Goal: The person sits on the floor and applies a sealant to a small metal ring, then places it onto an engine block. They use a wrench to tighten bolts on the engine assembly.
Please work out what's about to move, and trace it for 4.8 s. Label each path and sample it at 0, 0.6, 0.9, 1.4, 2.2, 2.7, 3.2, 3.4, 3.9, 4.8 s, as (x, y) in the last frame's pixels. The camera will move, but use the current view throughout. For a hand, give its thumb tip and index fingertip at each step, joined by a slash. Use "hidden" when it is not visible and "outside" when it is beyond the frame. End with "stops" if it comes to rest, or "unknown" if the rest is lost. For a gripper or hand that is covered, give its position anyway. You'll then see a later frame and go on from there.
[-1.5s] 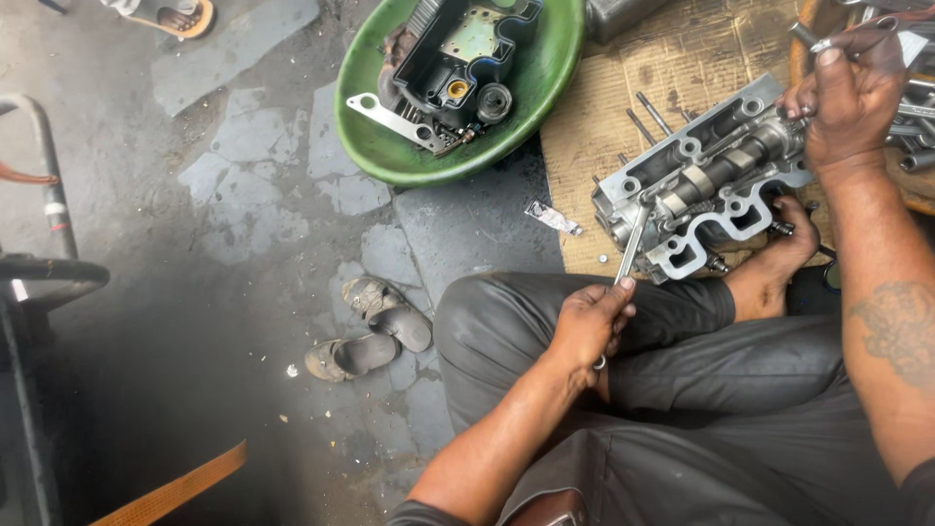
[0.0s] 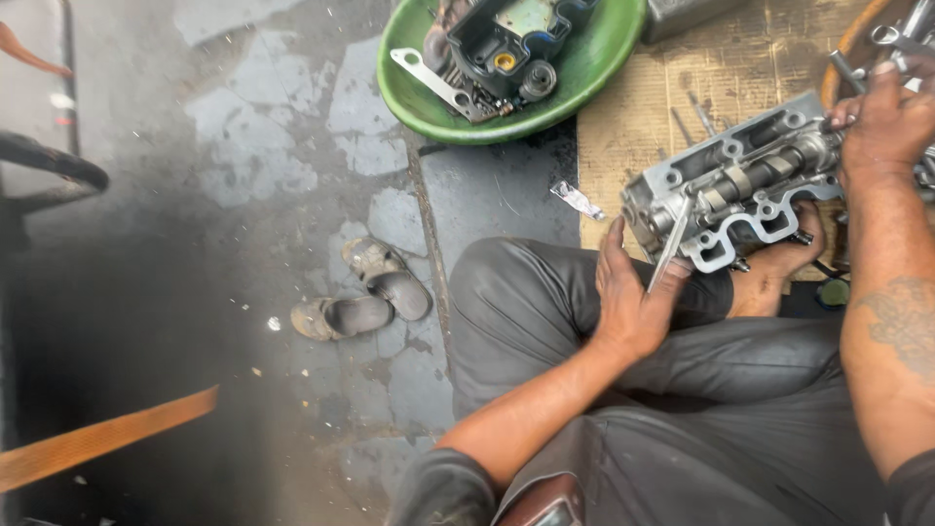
long silver ring wrench: (663, 263) (682, 296) (678, 286) (641, 233) (654, 237) (646, 247) (675, 254) (675, 249) (654, 230) (656, 280)
left hand: (612, 237)/(585, 204) (681, 259)/(613, 220) (678, 303)/(678, 304) (630, 244)/(646, 252) (585, 226)/(559, 188) (576, 183)/(563, 161) (682, 260)/(659, 258) (678, 240)/(672, 254) (660, 237)/(658, 251) (663, 270)/(667, 285)
right hand: (876, 90)/(890, 74) (859, 86)/(890, 59) (868, 80)/(895, 63) (882, 79)/outside (695, 208)/(766, 154) (696, 196)/(761, 147) (712, 198)/(763, 148) (752, 204)/(801, 157) (871, 115)/(884, 50) (775, 155)/(826, 100)

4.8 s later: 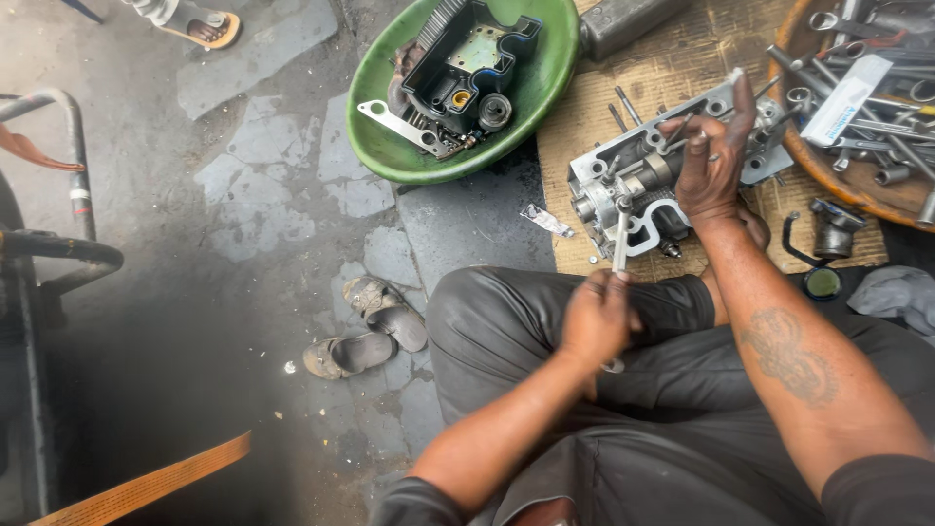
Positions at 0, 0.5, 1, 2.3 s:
long silver ring wrench: (618, 281) (616, 285) (616, 285) (597, 244)
left hand: (621, 270)/(631, 283) (418, 258)/(426, 219) (494, 251)/(467, 225) (625, 241)/(615, 224)
right hand: (703, 143)/(749, 81) (672, 211)/(720, 164) (677, 199)/(738, 162) (848, 62)/(798, 56)

